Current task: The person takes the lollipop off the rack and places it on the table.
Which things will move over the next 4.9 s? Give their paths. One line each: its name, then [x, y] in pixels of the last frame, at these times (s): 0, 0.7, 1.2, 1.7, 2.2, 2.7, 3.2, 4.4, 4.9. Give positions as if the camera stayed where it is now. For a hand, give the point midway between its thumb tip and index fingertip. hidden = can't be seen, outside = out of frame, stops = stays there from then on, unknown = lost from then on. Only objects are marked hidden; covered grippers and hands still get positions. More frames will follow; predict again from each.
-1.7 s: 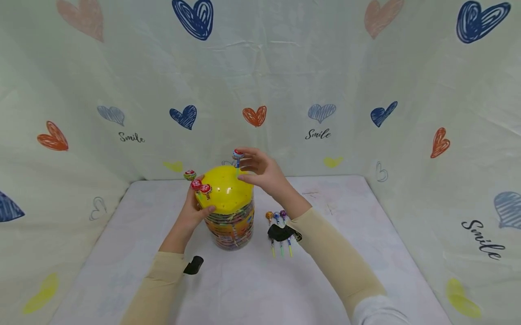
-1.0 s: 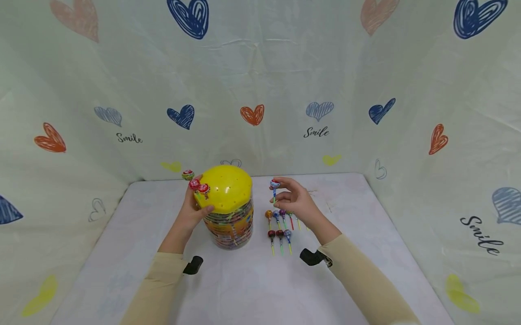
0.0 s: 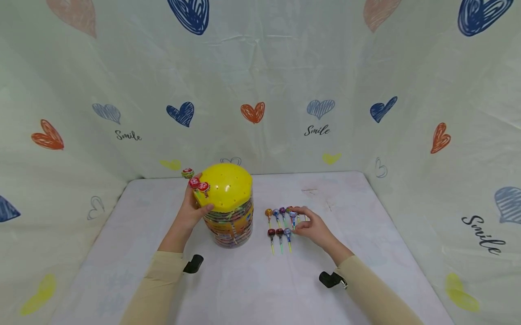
blue lollipop: [293, 218] [295, 233] stops
right hand: [290, 221] [293, 235] [293, 238] [292, 239] [293, 237] [292, 221] [271, 199] [211, 191] [207, 195]

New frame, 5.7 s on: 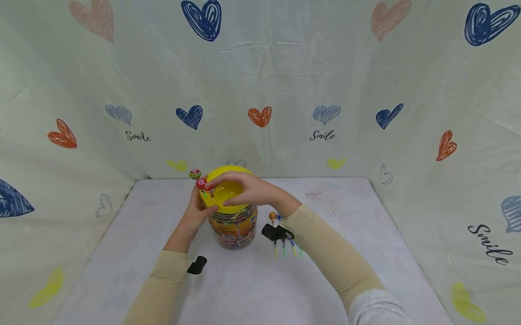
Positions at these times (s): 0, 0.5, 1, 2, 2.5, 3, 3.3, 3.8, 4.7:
orange lollipop with red top: [209, 189] [226, 181] [260, 188] [300, 220] [308, 233] [307, 236] stops
right hand: [212, 197] [225, 187] [257, 194] [297, 222] [305, 234] [303, 238] [303, 239] [302, 240] [295, 215]

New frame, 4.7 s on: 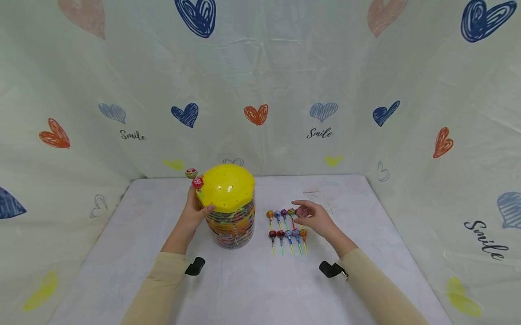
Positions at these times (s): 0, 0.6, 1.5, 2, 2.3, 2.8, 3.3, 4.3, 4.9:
red lollipop with green stick: [198, 183] [198, 183] [198, 183] [198, 183] [199, 184] [199, 182] [199, 177] [264, 177] [291, 200]
right hand: [292, 213] [255, 189] [210, 184] [200, 187] [200, 187] [199, 184] [199, 179] [261, 180] [289, 203]

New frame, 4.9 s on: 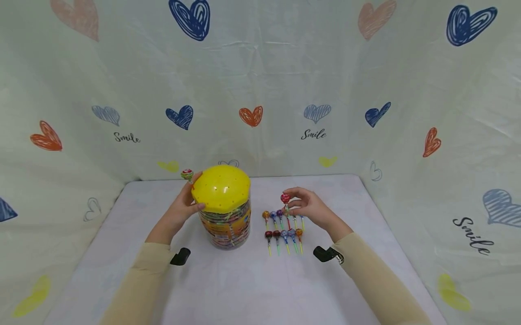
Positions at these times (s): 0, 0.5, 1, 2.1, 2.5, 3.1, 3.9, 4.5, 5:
red lollipop with green stick: [286, 200] [304, 220] [309, 231] stops
right hand: [284, 203] [302, 223] [307, 234] [305, 239] [304, 238] [304, 238] [306, 238] [300, 213] [267, 188]

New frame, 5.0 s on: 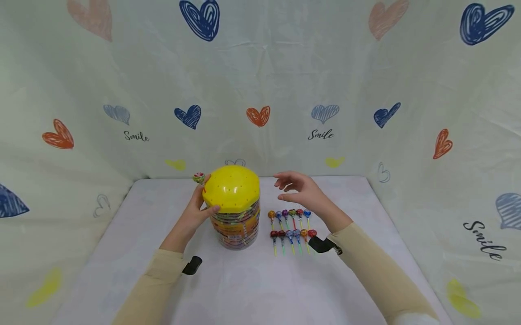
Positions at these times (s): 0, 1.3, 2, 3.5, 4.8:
green lollipop: [199, 179] [199, 179] [199, 180] [238, 171] [316, 214]
right hand: [274, 187] [205, 183] [199, 186] [234, 174] [314, 216]

